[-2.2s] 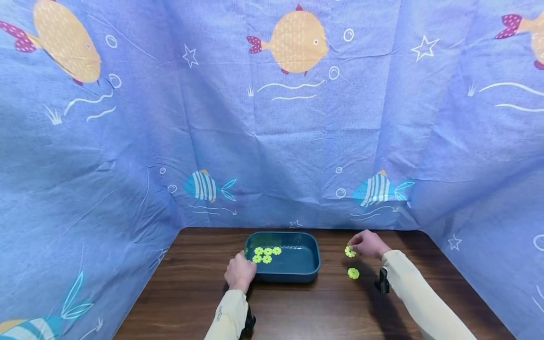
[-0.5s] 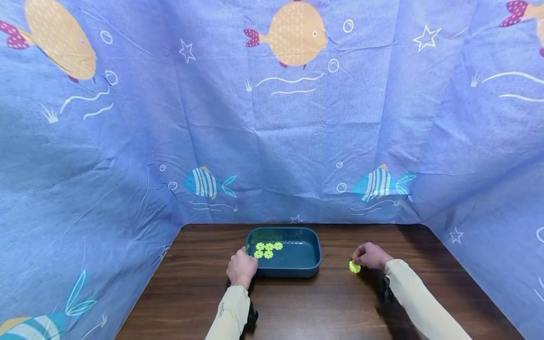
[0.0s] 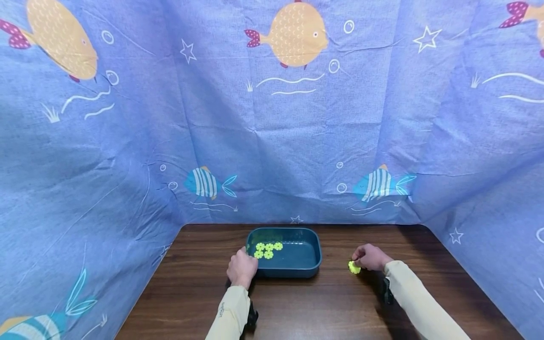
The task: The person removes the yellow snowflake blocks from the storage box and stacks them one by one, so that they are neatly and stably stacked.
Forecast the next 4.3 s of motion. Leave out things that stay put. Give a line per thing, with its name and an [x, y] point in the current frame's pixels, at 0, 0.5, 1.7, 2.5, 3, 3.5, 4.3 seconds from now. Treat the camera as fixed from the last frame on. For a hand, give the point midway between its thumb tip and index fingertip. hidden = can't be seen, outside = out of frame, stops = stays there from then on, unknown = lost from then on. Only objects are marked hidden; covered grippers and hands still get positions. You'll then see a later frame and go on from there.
right hand: [356, 267] [358, 267] [353, 261] [275, 254] [278, 264] [295, 257] [298, 259]

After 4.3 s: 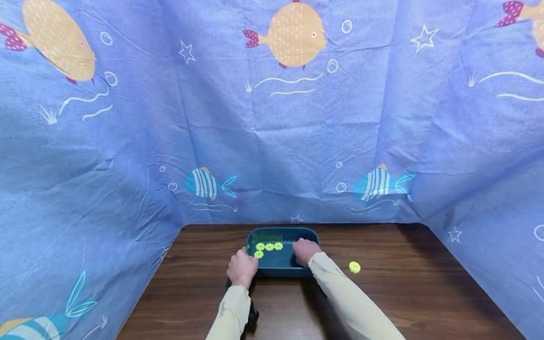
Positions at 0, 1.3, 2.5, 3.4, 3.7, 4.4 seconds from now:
yellow snowflake block: hidden [355, 254] [354, 265] stops
right hand: [298, 259] [358, 255] [358, 265] [360, 268] [360, 269] [354, 258]

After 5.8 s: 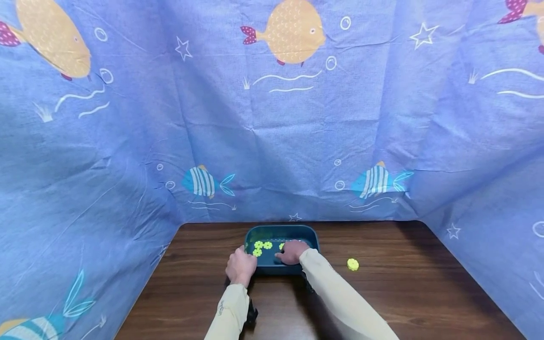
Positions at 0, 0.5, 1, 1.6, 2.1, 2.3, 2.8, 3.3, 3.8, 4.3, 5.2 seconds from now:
yellow snowflake block: [282, 246] [292, 251] [292, 253] hidden hidden hidden [296, 246] [339, 234] [356, 255] [353, 262] [353, 263]
right hand: [280, 258] [293, 257] [294, 255] [294, 257] [295, 256] [294, 256] [296, 247] [340, 234] [359, 257] [355, 262] [358, 264]

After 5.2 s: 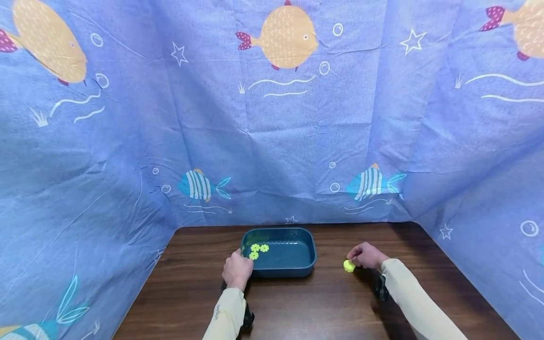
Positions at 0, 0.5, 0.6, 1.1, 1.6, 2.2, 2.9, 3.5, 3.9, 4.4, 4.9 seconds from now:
yellow snowflake block: [264, 247] [264, 247] [264, 247] [264, 247] [264, 247] [264, 247] [279, 250] [286, 245] [291, 242] [297, 238] [334, 238]
right hand: [353, 265] [352, 264] [352, 264] [352, 265] [339, 248] [275, 244] [280, 261] [291, 256] [289, 257] [296, 240] [334, 236]

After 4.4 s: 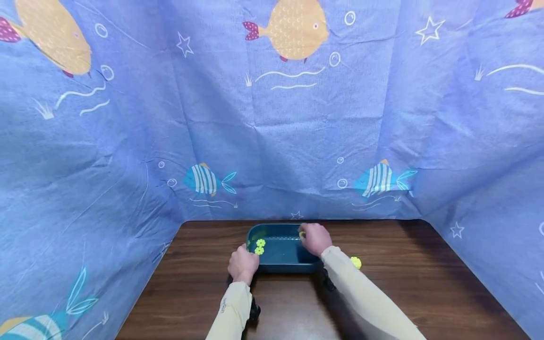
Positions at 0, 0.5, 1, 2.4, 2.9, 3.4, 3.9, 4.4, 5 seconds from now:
yellow snowflake block: [303, 234] [340, 235] [357, 254] [354, 260] [354, 261] [355, 261] hidden hidden [356, 262]
right hand: [302, 237] [341, 234] [359, 254] [353, 268] [355, 268] [355, 269] [347, 260] [312, 229] [263, 252]

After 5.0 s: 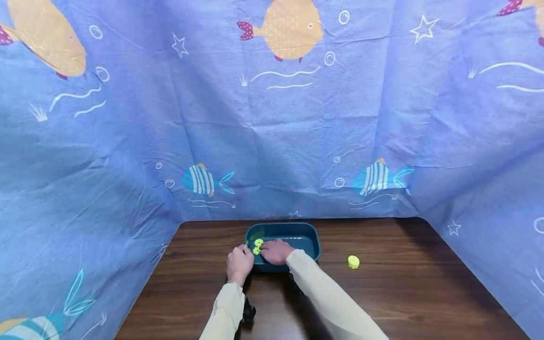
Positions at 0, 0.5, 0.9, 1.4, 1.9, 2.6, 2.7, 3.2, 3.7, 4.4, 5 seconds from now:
yellow snowflake block: [258, 250] [278, 248] hidden hidden hidden [302, 241] [305, 234] [343, 243] [354, 256] [353, 259] [353, 260]
right hand: [260, 252] [278, 253] [299, 255] [297, 252] [297, 251] [302, 244] [307, 238] [347, 244] [359, 255] [358, 258] [354, 259]

